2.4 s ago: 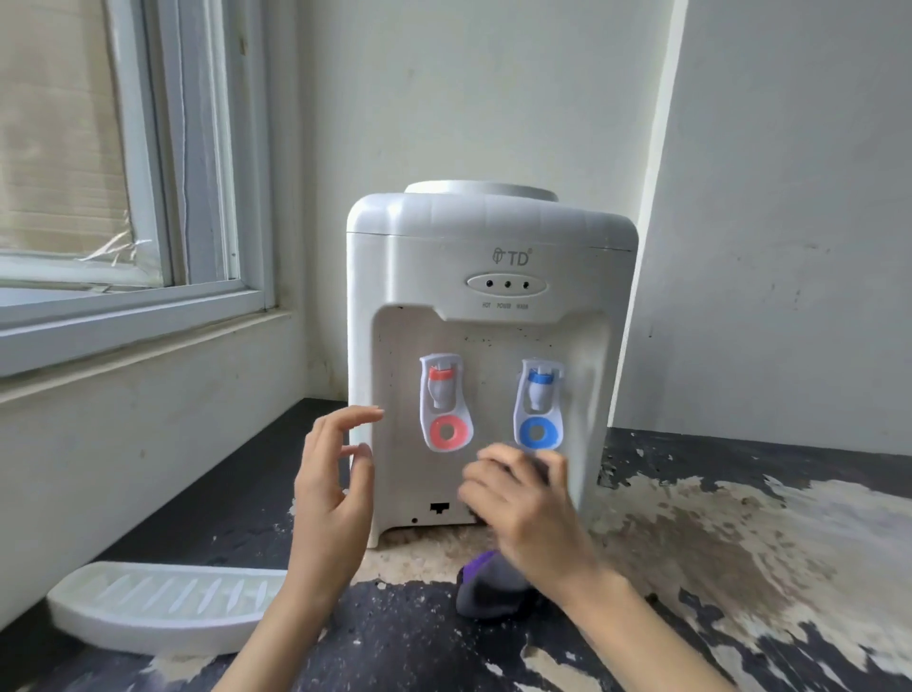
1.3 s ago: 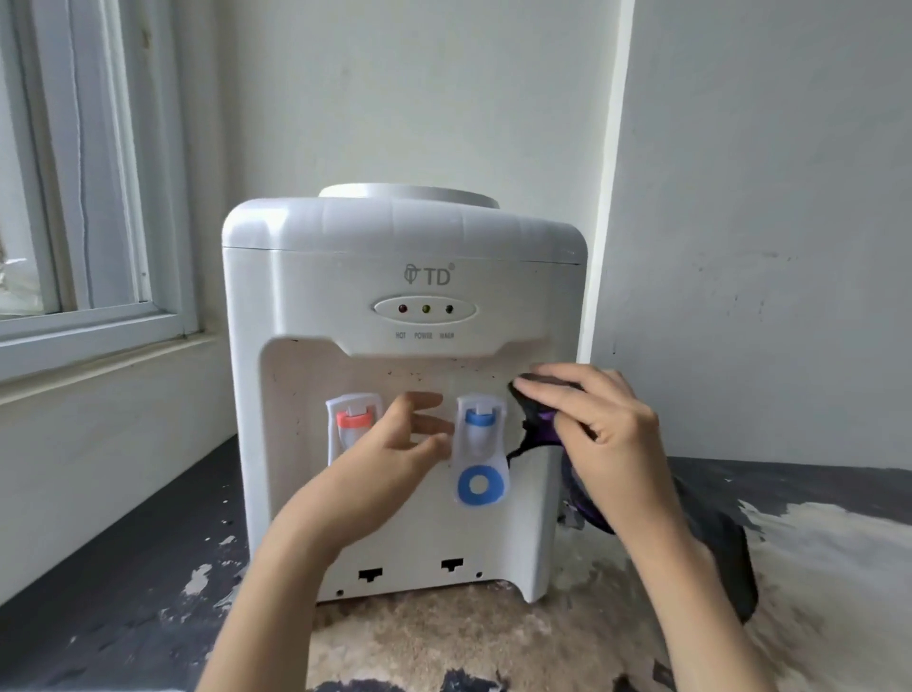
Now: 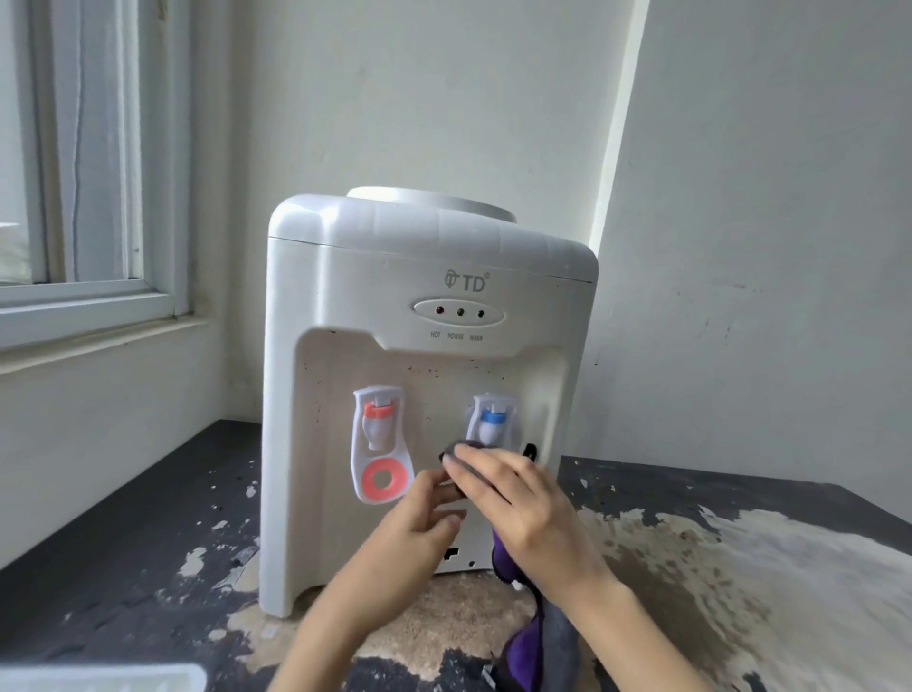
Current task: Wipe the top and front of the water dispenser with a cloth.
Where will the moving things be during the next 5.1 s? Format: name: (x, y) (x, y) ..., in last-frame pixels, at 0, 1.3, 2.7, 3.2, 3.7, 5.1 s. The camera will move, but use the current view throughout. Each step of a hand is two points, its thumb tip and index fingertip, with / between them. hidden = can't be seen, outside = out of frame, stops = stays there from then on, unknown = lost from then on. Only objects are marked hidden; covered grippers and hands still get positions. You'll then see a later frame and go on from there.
grey and purple cloth: (530, 606) (480, 573) hidden hidden hidden (429, 558)
blue tap lever: (490, 428) (487, 455) hidden hidden (493, 446) (493, 446)
left hand: (455, 521)/(471, 475) (425, 559)/(484, 476) unknown
right hand: (484, 484)/(456, 455) (514, 488)/(459, 480) unknown

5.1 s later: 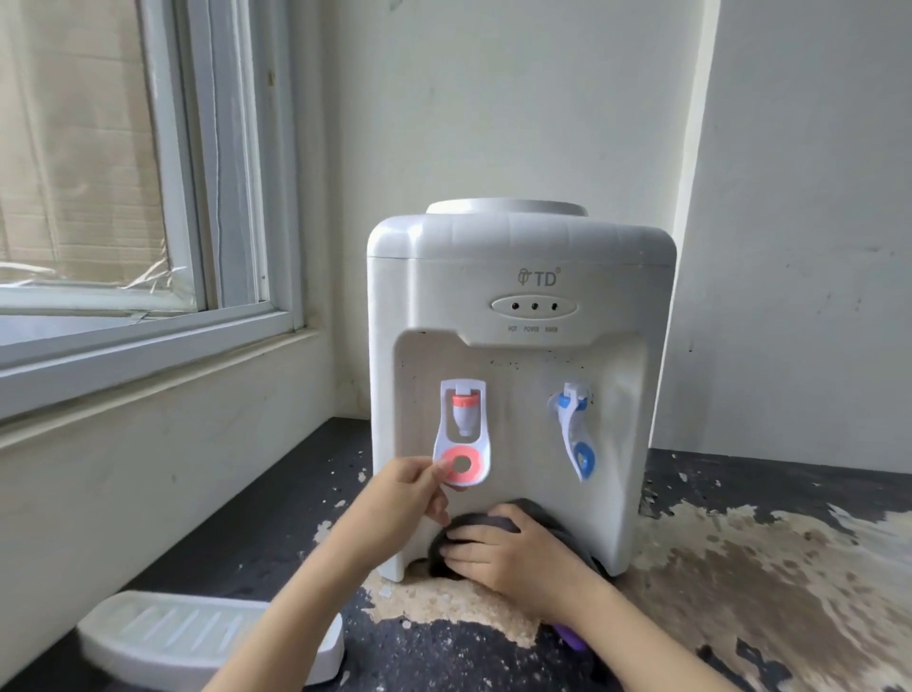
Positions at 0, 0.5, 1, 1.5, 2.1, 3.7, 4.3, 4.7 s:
grey and purple cloth: (520, 535) (546, 543) (419, 509) (426, 510) (401, 452) (415, 419) (474, 490) (434, 451)
left hand: (450, 453)/(460, 488) (388, 490)/(399, 508) (427, 513)/(415, 480) (413, 374)/(418, 361) (344, 330)/(352, 317) (296, 310)/(361, 312) (275, 300)/(360, 318) (275, 305)/(362, 323)
right hand: (483, 565)/(455, 569) (525, 479)/(477, 463) (470, 522)/(441, 501) (455, 519)/(443, 489) (425, 480)/(452, 473) (325, 419)/(409, 353) (396, 476)/(411, 424) (381, 423)/(397, 366)

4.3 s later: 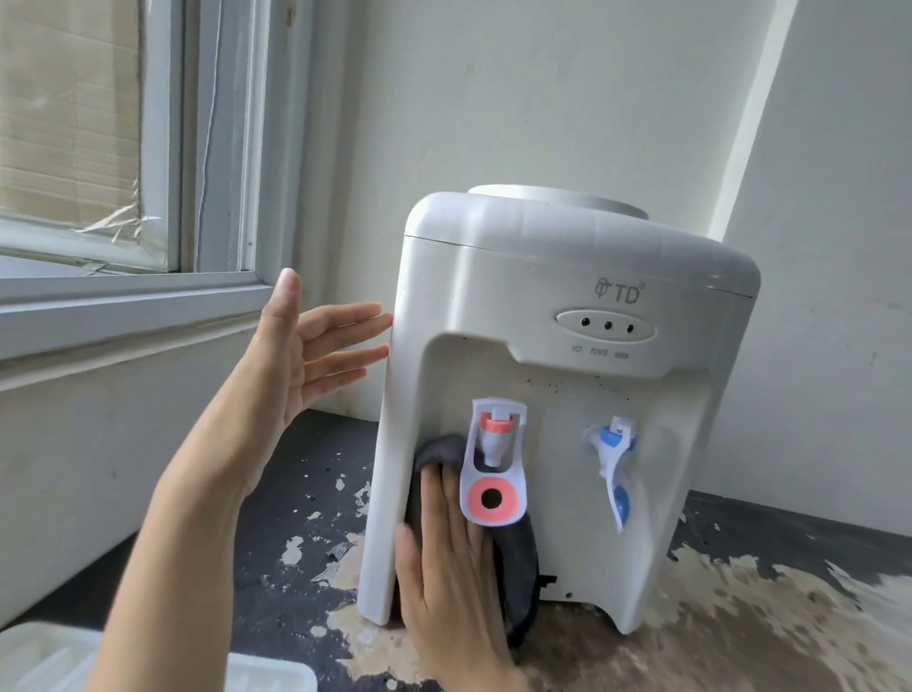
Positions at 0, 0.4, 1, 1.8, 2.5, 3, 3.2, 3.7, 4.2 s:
grey and purple cloth: (499, 535) (463, 487) (454, 620) (363, 470) (408, 501) (417, 484) (399, 526) (576, 536) (587, 488)
left hand: (290, 277)/(386, 313) (290, 283)/(387, 318) (325, 300)/(390, 319) (361, 258)/(417, 211) (385, 239)/(422, 220) (386, 203)/(420, 222) (379, 194)/(419, 220) (445, 363)/(493, 343) (474, 433)/(475, 403)
right hand: (405, 509)/(427, 445) (400, 445)/(426, 376) (442, 608)/(411, 559) (409, 381)/(410, 354) (431, 415)/(440, 333) (459, 400)/(462, 309) (419, 432)/(385, 355) (637, 483)/(674, 403) (554, 486)/(559, 393)

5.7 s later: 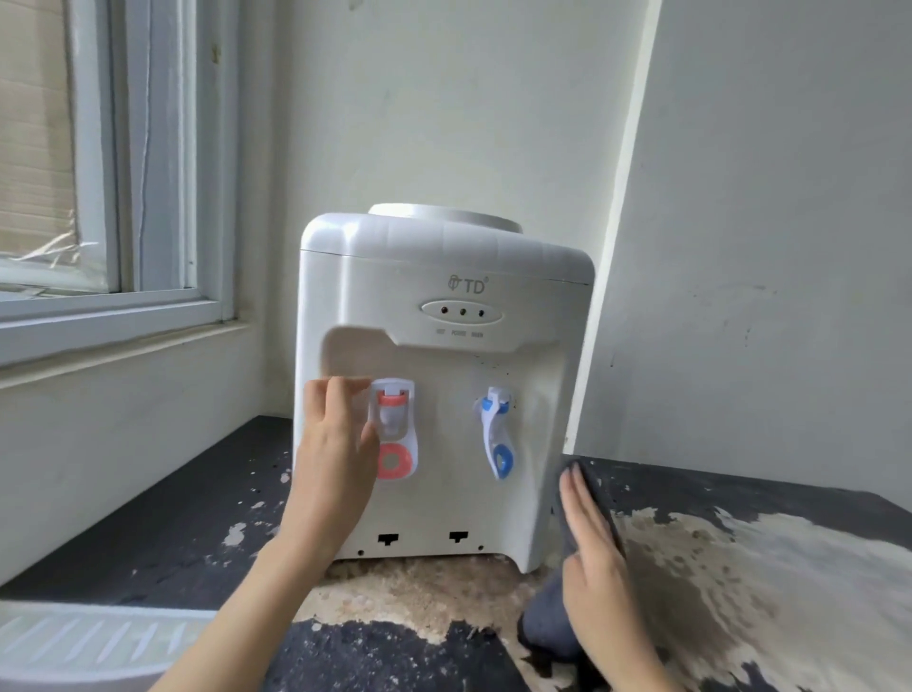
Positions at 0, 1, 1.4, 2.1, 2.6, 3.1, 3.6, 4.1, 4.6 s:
grey and purple cloth: (559, 592) (549, 512) (552, 550) (545, 562) (579, 577) (556, 622) (495, 578) (456, 506) (406, 513)
left hand: (371, 418)/(368, 388) (476, 450)/(488, 466) (474, 453)/(483, 468) (477, 451)/(481, 467) (507, 559)/(510, 534) (520, 546)/(514, 556) (397, 571)/(423, 544) (321, 561)/(350, 534) (301, 562)/(324, 531)
right hand: (582, 547)/(563, 464) (544, 528)/(516, 484) (560, 516)/(539, 514) (553, 534)/(526, 520) (592, 532)/(572, 546) (555, 582)/(545, 563) (505, 505)/(537, 494) (379, 547)/(402, 476) (389, 540)/(360, 515)

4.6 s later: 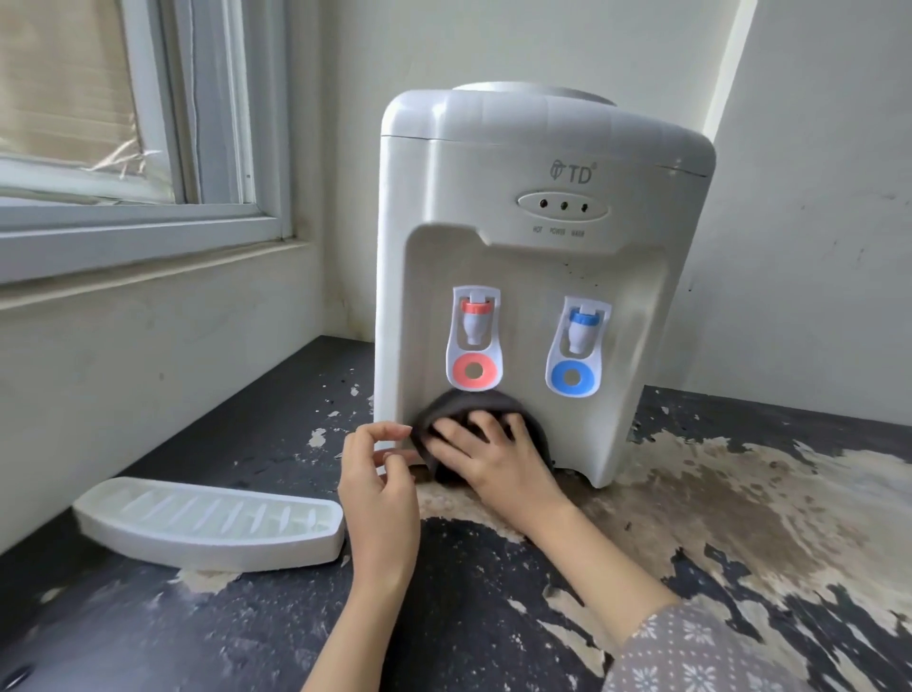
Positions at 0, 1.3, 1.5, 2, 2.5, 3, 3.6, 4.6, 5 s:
grey and purple cloth: (477, 425) (483, 403) (475, 404) (644, 481) (575, 358) (584, 388) (721, 382) (609, 450) (662, 424)
left hand: (385, 462)/(407, 435) (387, 458)/(409, 436) (389, 457)/(411, 436) (407, 425)/(432, 400) (520, 277)/(540, 274) (489, 297)/(519, 286) stops
right hand: (462, 450)/(433, 426) (440, 414)/(436, 344) (476, 419)/(431, 380) (651, 457)/(644, 393) (581, 318)/(570, 266) (554, 305)/(581, 286) (678, 285)/(700, 278) (592, 373)/(623, 377) (651, 329)/(615, 315)

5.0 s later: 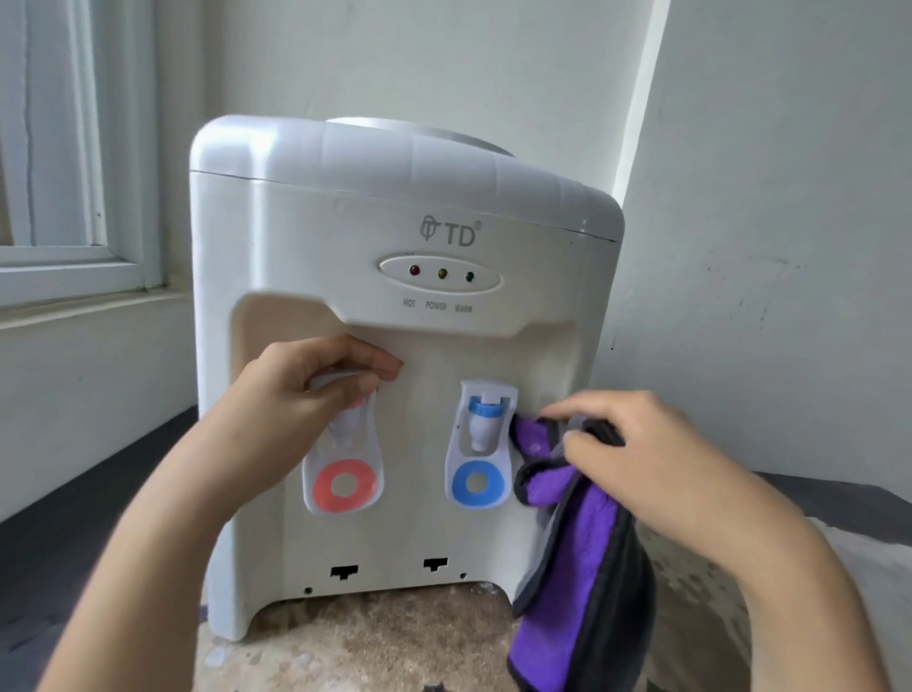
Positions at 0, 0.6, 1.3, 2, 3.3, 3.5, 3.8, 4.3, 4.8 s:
grey and purple cloth: (581, 556) (470, 586) (434, 620) (401, 514) (447, 590) (469, 613) (460, 623) (449, 542) (455, 553)
left hand: (370, 379)/(398, 370) (371, 375)/(395, 365) (369, 377)/(382, 360) (367, 419)/(416, 390) (451, 477)/(456, 420) (446, 509)/(450, 445) (444, 572)/(438, 502) (453, 489)/(429, 448) (449, 485)/(405, 425)
right hand: (562, 424)/(520, 404) (455, 535)/(437, 493) (421, 543)/(411, 491) (433, 372)/(450, 385) (566, 405)/(594, 356) stops

